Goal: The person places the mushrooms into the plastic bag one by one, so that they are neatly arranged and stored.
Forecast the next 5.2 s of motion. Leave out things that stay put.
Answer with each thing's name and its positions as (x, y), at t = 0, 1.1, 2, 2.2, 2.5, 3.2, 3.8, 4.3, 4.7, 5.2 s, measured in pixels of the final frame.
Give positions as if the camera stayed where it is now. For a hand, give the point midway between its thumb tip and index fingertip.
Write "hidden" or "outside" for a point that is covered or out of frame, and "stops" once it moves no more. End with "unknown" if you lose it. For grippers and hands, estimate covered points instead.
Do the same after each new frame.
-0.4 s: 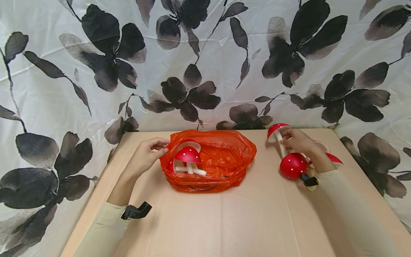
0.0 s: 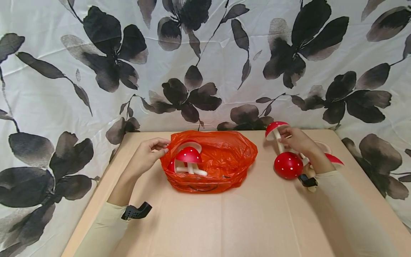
red-capped toy mushroom: (277, 133) (273, 126) (244, 127) (235, 131) (225, 137) (217, 151) stops
right hand: (278, 138) (272, 129) (245, 131) (236, 135) (227, 143) (217, 154) (213, 153) (216, 151) (223, 147) (242, 141)

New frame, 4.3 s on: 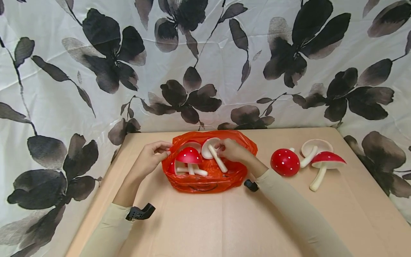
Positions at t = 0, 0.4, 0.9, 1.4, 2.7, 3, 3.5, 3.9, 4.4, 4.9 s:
red-capped toy mushroom: (286, 162) (286, 162) (286, 162) (286, 162) (286, 162) (286, 162) (286, 162) (288, 153) (288, 154) (288, 156)
right hand: (215, 152) (222, 148) (241, 143) (266, 143) (293, 150) (294, 149) (289, 146) (287, 147) (287, 149) (286, 151)

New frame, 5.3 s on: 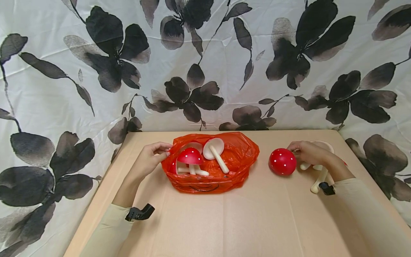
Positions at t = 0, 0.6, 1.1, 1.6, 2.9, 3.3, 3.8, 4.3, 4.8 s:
red-capped toy mushroom: (283, 161) (278, 157) (278, 154) (275, 149) (257, 136) (250, 136) (241, 138) (231, 141) (223, 153)
right hand: (288, 159) (285, 156) (283, 152) (281, 150) (264, 144) (257, 144) (247, 144) (237, 147) (231, 155)

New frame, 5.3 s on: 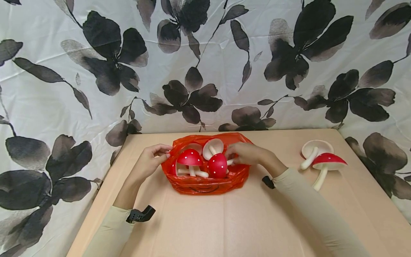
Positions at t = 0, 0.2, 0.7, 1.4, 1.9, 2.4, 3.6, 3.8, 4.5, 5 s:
red-capped toy mushroom: (316, 151) (316, 151) (316, 151) (316, 151) (316, 151) (316, 151) (316, 151) (309, 145) (309, 145) (303, 145)
right hand: (227, 165) (227, 169) (226, 171) (241, 154) (255, 149) (270, 149) (305, 158) (307, 158) (300, 152) (298, 152)

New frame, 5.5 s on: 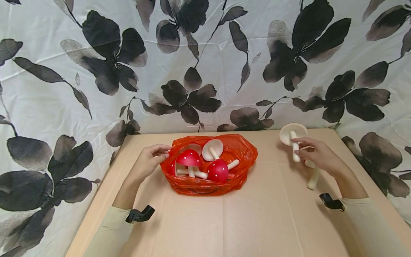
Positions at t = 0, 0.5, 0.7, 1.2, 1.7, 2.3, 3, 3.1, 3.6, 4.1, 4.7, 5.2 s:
red-capped toy mushroom: (293, 138) (285, 133) (283, 132) (278, 131) (271, 130) (258, 131) (238, 134) (234, 136) (222, 139) (216, 146) (213, 152) (212, 153)
red-capped toy mushroom: (315, 168) (309, 161) (309, 162) (307, 163) (309, 158) stops
right hand: (294, 147) (288, 143) (286, 143) (281, 142) (273, 142) (261, 142) (243, 145) (240, 145) (230, 148) (224, 153) (220, 159) (221, 159)

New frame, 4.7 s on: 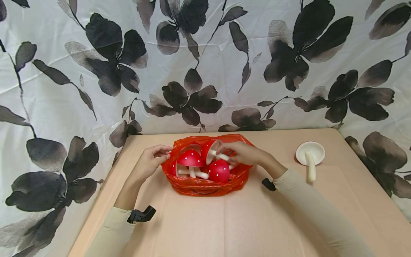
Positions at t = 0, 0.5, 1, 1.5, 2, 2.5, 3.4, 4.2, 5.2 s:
red-capped toy mushroom: (311, 158) (311, 158) (311, 158) (311, 158) (311, 158) (311, 158) (311, 158) (307, 163) (291, 151)
right hand: (222, 159) (222, 160) (232, 155) (245, 153) (260, 154) (278, 156) (311, 163) (307, 167) (295, 155)

